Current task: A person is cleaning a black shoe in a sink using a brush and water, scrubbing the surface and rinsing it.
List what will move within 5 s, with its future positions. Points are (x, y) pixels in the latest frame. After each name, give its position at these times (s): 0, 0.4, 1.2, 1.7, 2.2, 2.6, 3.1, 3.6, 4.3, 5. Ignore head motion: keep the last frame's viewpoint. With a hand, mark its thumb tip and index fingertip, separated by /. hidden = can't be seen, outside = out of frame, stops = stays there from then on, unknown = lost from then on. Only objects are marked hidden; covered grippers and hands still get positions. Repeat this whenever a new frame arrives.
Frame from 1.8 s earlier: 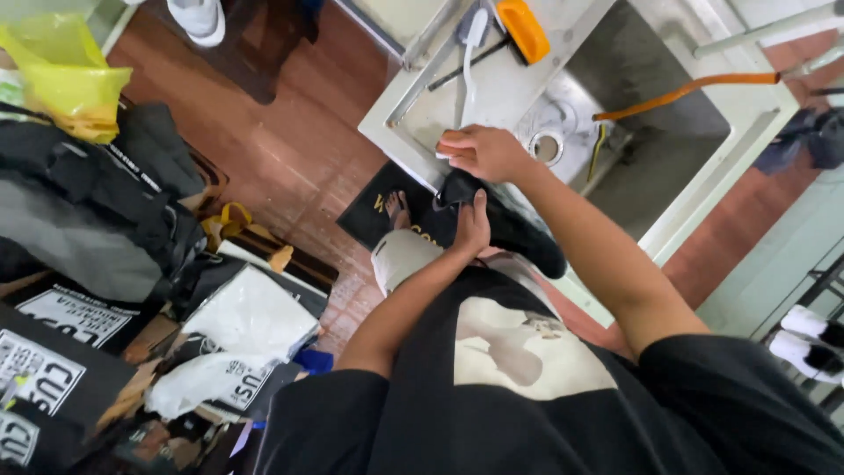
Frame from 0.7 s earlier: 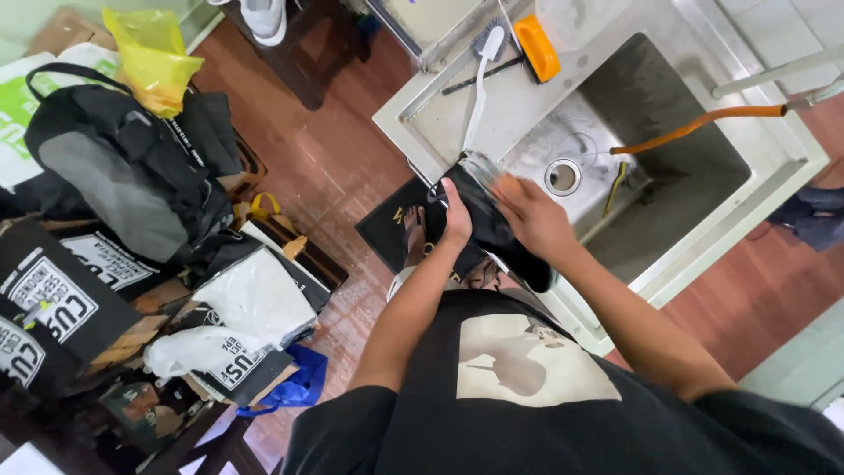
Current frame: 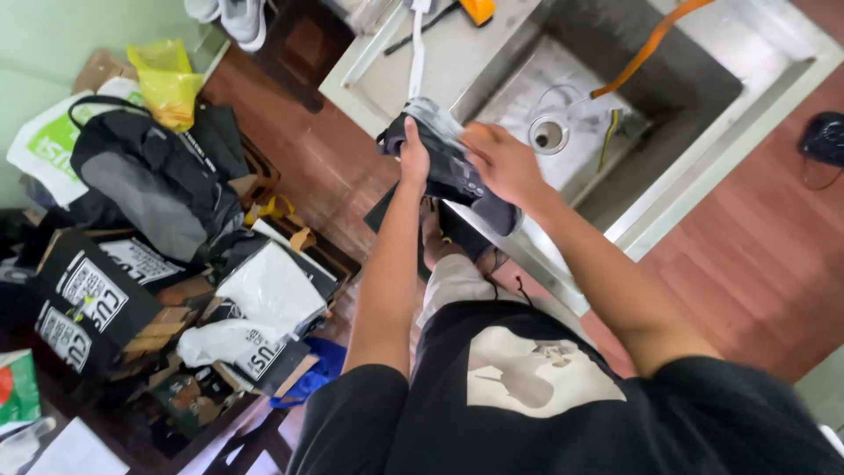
black sneaker with soapy sole: (448, 165) (461, 164) (452, 175) (454, 177) (455, 175) (461, 181) (465, 180) (458, 185) (463, 176) (480, 96)
small brown wooden scrub brush: (464, 139) (540, 228) (516, 186) (493, 160) (477, 149) (469, 145) (429, 111) (511, 194) (529, 183) (601, 116)
left hand: (406, 115)/(415, 138) (413, 116)/(417, 143) (407, 130)/(410, 156) (410, 131)/(418, 159) (414, 142)/(431, 165) (417, 145)/(430, 167) (419, 140)/(432, 164) (415, 139)/(429, 164) (483, 202)/(470, 186) (519, 72)/(510, 96)
right hand: (466, 155)/(462, 131) (529, 228)/(543, 204) (508, 190)/(508, 166) (482, 165)/(475, 147) (469, 163)/(463, 136) (457, 146)/(452, 131) (419, 126)/(417, 108) (504, 200)/(503, 179) (519, 198)/(527, 170) (585, 133)/(621, 95)

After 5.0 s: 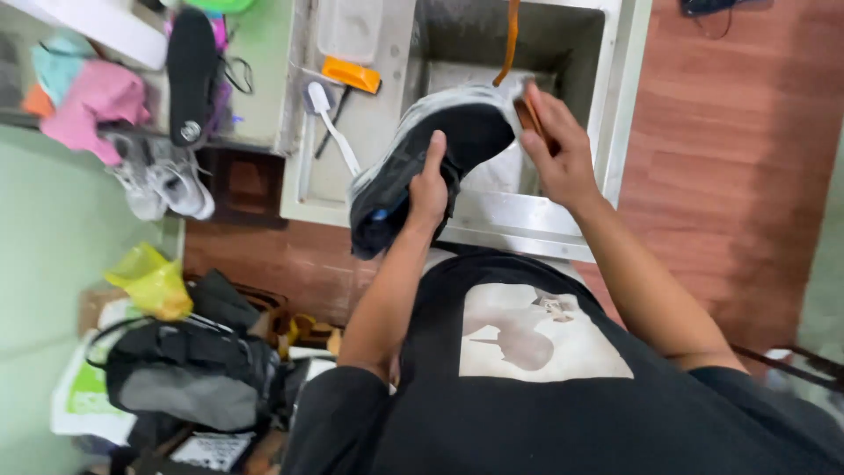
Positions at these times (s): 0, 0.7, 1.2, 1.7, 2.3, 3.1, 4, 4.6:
black sneaker with soapy sole: (425, 156) (431, 108) (452, 72) (456, 87) (433, 68) (443, 107) (410, 148) (426, 179)
small brown wooden scrub brush: (527, 116) (517, 74) (537, 57) (550, 2) (500, 82) (498, 24) (555, 101) (453, 134)
left hand: (444, 125)/(446, 139) (418, 67)/(429, 83) (424, 56)/(448, 39) (427, 55)/(456, 37) (399, 38)/(426, 1) (414, 74)/(436, 55) (486, 137)/(472, 113) (491, 151)/(476, 130)
right hand: (524, 135)/(532, 93) (504, 108)/(538, 59) (512, 99)/(548, 59) (508, 61)/(547, 14) (485, 115)/(503, 75) (511, 92)/(504, 30) (541, 122)/(531, 78) (449, 148)/(441, 114)

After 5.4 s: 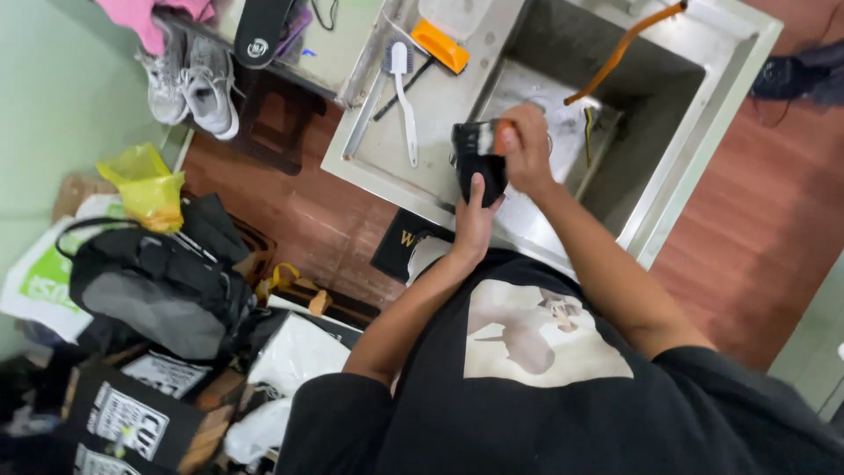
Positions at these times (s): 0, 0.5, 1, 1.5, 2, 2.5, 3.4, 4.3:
black sneaker with soapy sole: (477, 161) (489, 159) (463, 186) (437, 181) (442, 183) (469, 190) (460, 190) (447, 136)
small brown wooden scrub brush: (498, 136) (512, 141) (505, 155) (480, 167) (474, 162) (481, 143) (476, 165) (492, 142)
left hand: (474, 171)/(485, 167) (505, 181)/(510, 186) (450, 199)/(459, 191) (406, 186)/(426, 177) (409, 192)/(424, 182) (441, 206)/(446, 196) (429, 180)/(427, 188) (419, 133)/(438, 135)
right hand: (507, 131)/(498, 132) (510, 132)/(528, 121) (503, 136)/(505, 153) (470, 158)/(473, 168) (464, 161)/(474, 157) (476, 141)/(482, 147) (466, 163)/(472, 161) (511, 127)/(502, 129)

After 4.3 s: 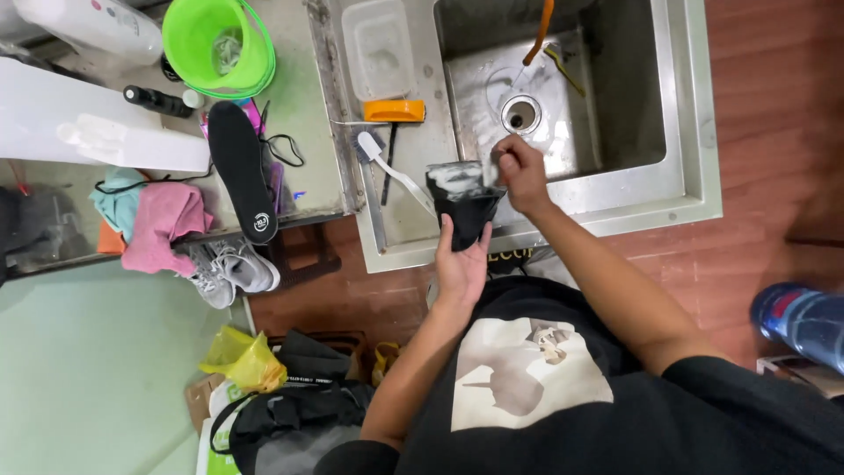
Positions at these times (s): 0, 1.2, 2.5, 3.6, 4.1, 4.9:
black sneaker with soapy sole: (464, 198) (468, 187) (462, 185) (473, 202) (486, 220) (484, 224)
small brown wooden scrub brush: (500, 166) (504, 146) (488, 141) (497, 137) (494, 179) (497, 200)
left hand: (440, 214)/(455, 201) (450, 201)/(471, 189) (454, 194)/(472, 184) (446, 249)/(463, 240) (467, 255)/(464, 243) (461, 260)/(468, 246)
right hand: (509, 146)/(499, 149) (490, 146)/(497, 142) (470, 144)/(485, 129) (486, 152)/(495, 142) (488, 189)/(494, 184) (492, 203)/(486, 192)

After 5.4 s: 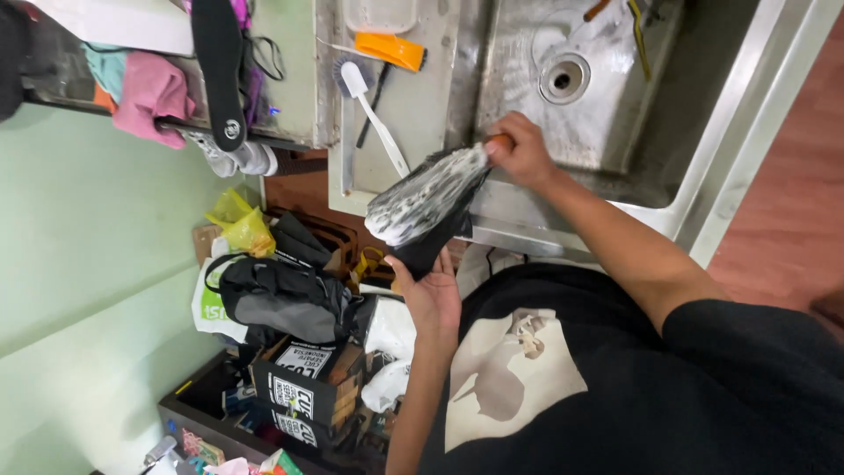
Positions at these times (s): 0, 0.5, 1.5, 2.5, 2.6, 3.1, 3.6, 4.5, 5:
black sneaker with soapy sole: (429, 208) (411, 201) (361, 230) (415, 154) (410, 152) (348, 232) (426, 189) (426, 178) (427, 182)
small brown wooden scrub brush: (496, 144) (490, 133) (415, 177) (530, 167) (530, 168) (528, 156) (466, 151) (408, 171) (462, 141)
left hand: (385, 250)/(406, 233) (435, 243)/(431, 249) (460, 197)/(442, 165) (400, 159)/(431, 125) (403, 158)/(430, 129) (442, 252)/(442, 190) (525, 199)/(515, 156) (437, 194)/(441, 172) (441, 209)/(441, 184)
right hand: (476, 153)/(486, 139) (484, 120)/(489, 128) (407, 172)/(426, 145) (565, 163)/(531, 115) (541, 141)/(509, 134) (487, 153)/(523, 131) (454, 149)/(483, 134) (387, 168)/(412, 148) (441, 137)/(466, 124)

